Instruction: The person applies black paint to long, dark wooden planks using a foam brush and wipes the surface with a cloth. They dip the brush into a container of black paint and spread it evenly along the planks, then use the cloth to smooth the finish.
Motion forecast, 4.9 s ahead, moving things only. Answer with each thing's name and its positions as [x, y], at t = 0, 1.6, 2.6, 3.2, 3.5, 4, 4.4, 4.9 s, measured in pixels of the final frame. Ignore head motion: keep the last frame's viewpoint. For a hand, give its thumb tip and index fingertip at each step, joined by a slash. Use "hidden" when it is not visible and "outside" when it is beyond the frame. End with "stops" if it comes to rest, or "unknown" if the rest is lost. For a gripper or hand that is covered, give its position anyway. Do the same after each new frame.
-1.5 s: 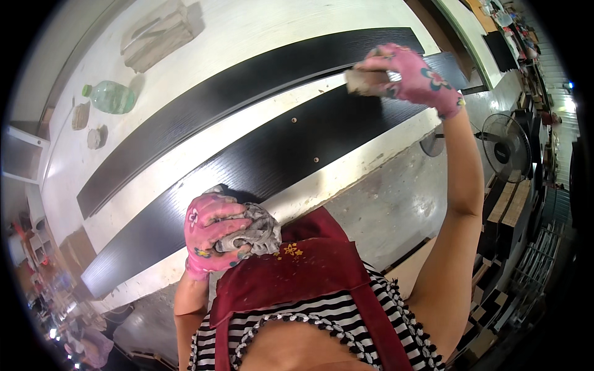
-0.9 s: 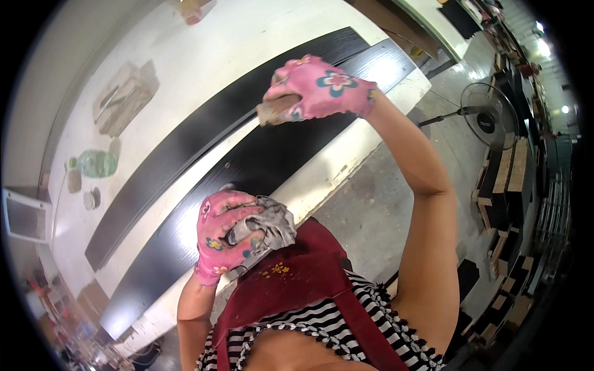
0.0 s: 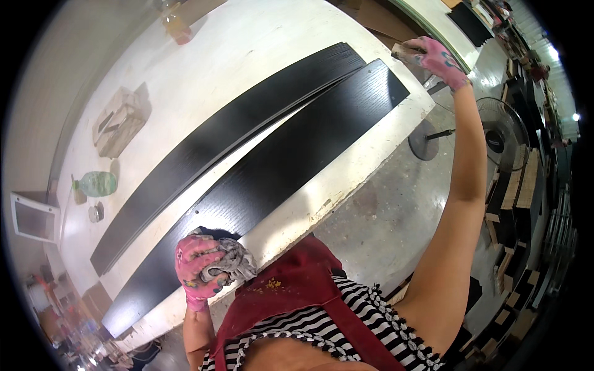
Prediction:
small paint brush: [405, 53] [393, 66] [322, 179] [279, 217] [282, 218] [180, 299] [208, 275] [170, 304]
crumpled gray cloth: [229, 261] [226, 260] [227, 259] [159, 304] [151, 317] [146, 329] [147, 339] [159, 355]
left hand: [231, 277]/[220, 255] [227, 272]/[215, 250] [225, 270]/[215, 250] [148, 319]/[137, 287] [138, 330]/[132, 304] [136, 333]/[130, 315] [142, 349]/[141, 332] [155, 368]/[147, 353]
right hand: [412, 56]/[404, 43] [407, 75]/[398, 59] [328, 194]/[332, 164] [285, 233]/[287, 207] [282, 234]/[282, 214] [197, 306]/[180, 291] [217, 282]/[202, 272] [180, 310]/[167, 299]

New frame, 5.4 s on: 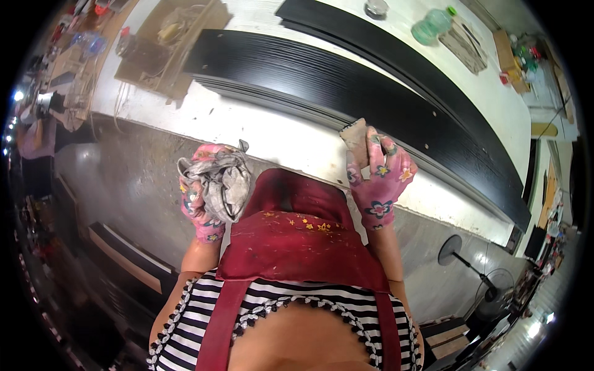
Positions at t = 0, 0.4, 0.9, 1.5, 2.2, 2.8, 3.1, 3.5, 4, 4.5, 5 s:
small paint brush: [355, 140] [268, 99] [191, 81] [482, 156] [454, 121] [453, 123] [447, 116] [501, 193] [517, 191] [517, 192] [520, 196]
crumpled gray cloth: [221, 183] [204, 183] [196, 182] [391, 107] [162, 71] [309, 45] [286, 41] [425, 106] [454, 130] [486, 160] [496, 177]
left hand: [191, 183]/[190, 156] [167, 194]/[197, 155] [169, 196]/[180, 159] [376, 119]/[380, 93] [158, 68]/[159, 54] [290, 41]/[304, 27] [263, 42]/[291, 22] [402, 101]/[436, 94] [448, 130]/[463, 123] [474, 151]/[489, 150] [485, 165]/[502, 172]
right hand: [350, 165]/[369, 129] [278, 123]/[280, 84] [207, 95]/[209, 83] [484, 169]/[484, 147] [460, 131]/[463, 117] [451, 129]/[461, 118] [448, 127]/[458, 116] [502, 209]/[506, 190] [520, 202]/[521, 191] [519, 202]/[520, 192] [522, 206]/[523, 195]

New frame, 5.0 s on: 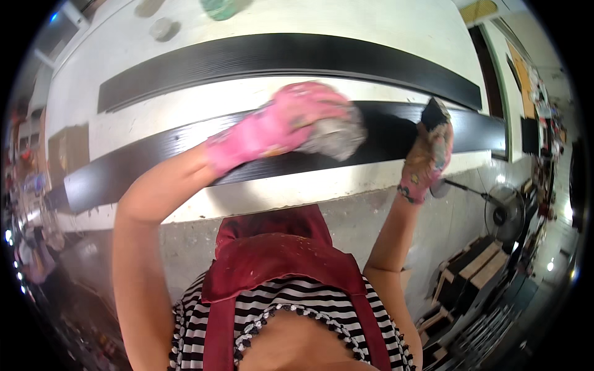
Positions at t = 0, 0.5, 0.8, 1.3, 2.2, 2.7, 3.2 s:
small paint brush: [434, 120] [461, 161] [500, 143] [495, 136] [511, 155] [447, 141] [352, 73]
crumpled gray cloth: [331, 132] [382, 124] [357, 120] [458, 124] [471, 135] [471, 135] [457, 130]
left hand: [300, 128]/[344, 115] [367, 122]/[386, 113] [350, 116]/[366, 109] [447, 113]/[465, 114] [476, 164]/[497, 137] [436, 168]/[434, 118] [360, 94]/[343, 68]
right hand: [441, 137]/[445, 111] [465, 175]/[470, 145] [501, 149]/[503, 134] [500, 145]/[500, 129] [517, 173]/[515, 152] [453, 167]/[465, 124] [452, 145]/[454, 130]

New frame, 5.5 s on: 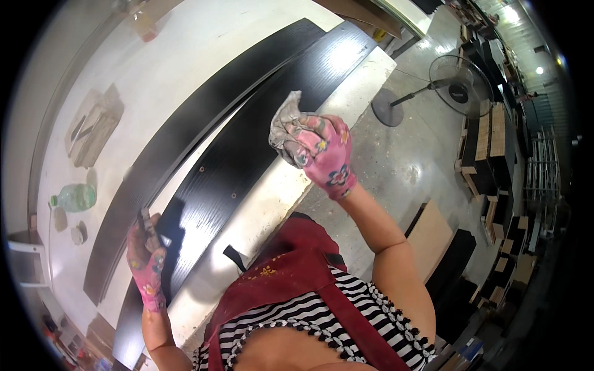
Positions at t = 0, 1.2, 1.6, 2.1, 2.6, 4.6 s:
small paint brush: [148, 229] [151, 230] [149, 227] [136, 217] [100, 233] [99, 314]
crumpled gray cloth: [292, 133] [297, 49] [355, 25] [257, 90] [185, 164] hidden
left hand: [160, 246]/[137, 219] [164, 244]/[147, 219] [159, 244]/[147, 218] [148, 235]/[137, 212] [114, 248]/[102, 228] [106, 312]/[96, 318]
right hand: [295, 142]/[298, 124] [305, 54]/[301, 44] [364, 25]/[361, 17] [265, 91]/[261, 84] [200, 170]/[199, 163] [129, 279]/[122, 279]

